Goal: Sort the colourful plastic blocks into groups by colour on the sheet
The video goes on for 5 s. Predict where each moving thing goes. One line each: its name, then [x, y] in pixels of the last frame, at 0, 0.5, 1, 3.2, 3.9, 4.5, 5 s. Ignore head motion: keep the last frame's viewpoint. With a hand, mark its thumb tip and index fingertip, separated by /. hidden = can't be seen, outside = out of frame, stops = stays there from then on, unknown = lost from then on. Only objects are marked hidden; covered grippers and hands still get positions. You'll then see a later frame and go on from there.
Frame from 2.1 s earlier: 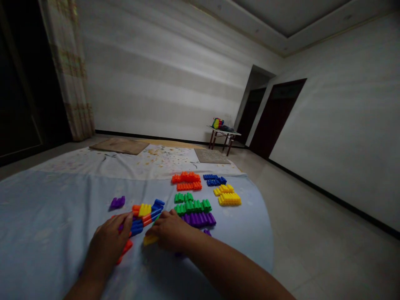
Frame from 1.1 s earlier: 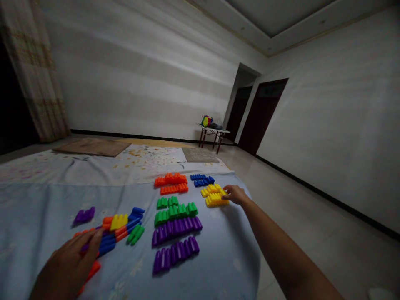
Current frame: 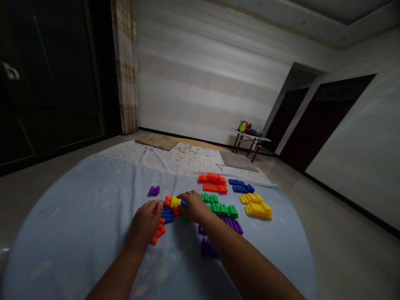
yellow plastic block: [176, 203] [176, 203] [179, 227] hidden hidden hidden hidden
orange plastic block: [168, 201] [168, 201] [168, 201] [168, 201] [168, 201] [170, 198] [177, 203]
left hand: [162, 203]/[164, 206] [151, 200]/[154, 200] [139, 199]/[142, 199] [148, 201]/[149, 202] unknown
right hand: [179, 208]/[177, 199] [172, 209]/[173, 198] [174, 238]/[174, 218] [245, 217]/[240, 214] stops

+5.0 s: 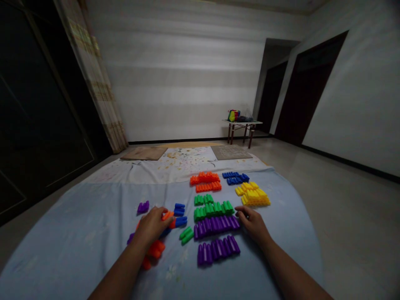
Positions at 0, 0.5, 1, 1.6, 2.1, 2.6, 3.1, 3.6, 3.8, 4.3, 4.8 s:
orange plastic block: [168, 216] [170, 217] [172, 217] [169, 219] [187, 179] [189, 181] stops
purple plastic block: [143, 208] [143, 208] [143, 208] [143, 208] [143, 208] [143, 208] [143, 208] [143, 208] [143, 206] [163, 200] [159, 204]
left hand: [174, 216]/[169, 213] [165, 226]/[172, 216] [169, 222]/[172, 217] [163, 227]/[171, 219] [187, 183]/[185, 177] [189, 183]/[187, 180] [186, 181]/[183, 178] [144, 199]/[142, 201] [148, 204]/[143, 207] [163, 196]/[163, 203] [159, 202]/[159, 197]

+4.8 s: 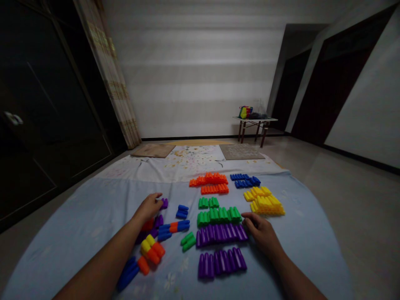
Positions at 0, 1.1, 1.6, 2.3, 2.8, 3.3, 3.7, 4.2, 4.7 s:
purple plastic block: [163, 203] [195, 209] [157, 198] [155, 202] [170, 210] [207, 221] [209, 220] [229, 222] [222, 211]
left hand: [163, 202]/[163, 196] [197, 216]/[194, 201] [162, 206]/[159, 194] [159, 211]/[157, 200] [174, 218]/[172, 207] [205, 232]/[206, 214] [207, 230]/[206, 211] [227, 231]/[225, 214] [220, 220]/[216, 206]

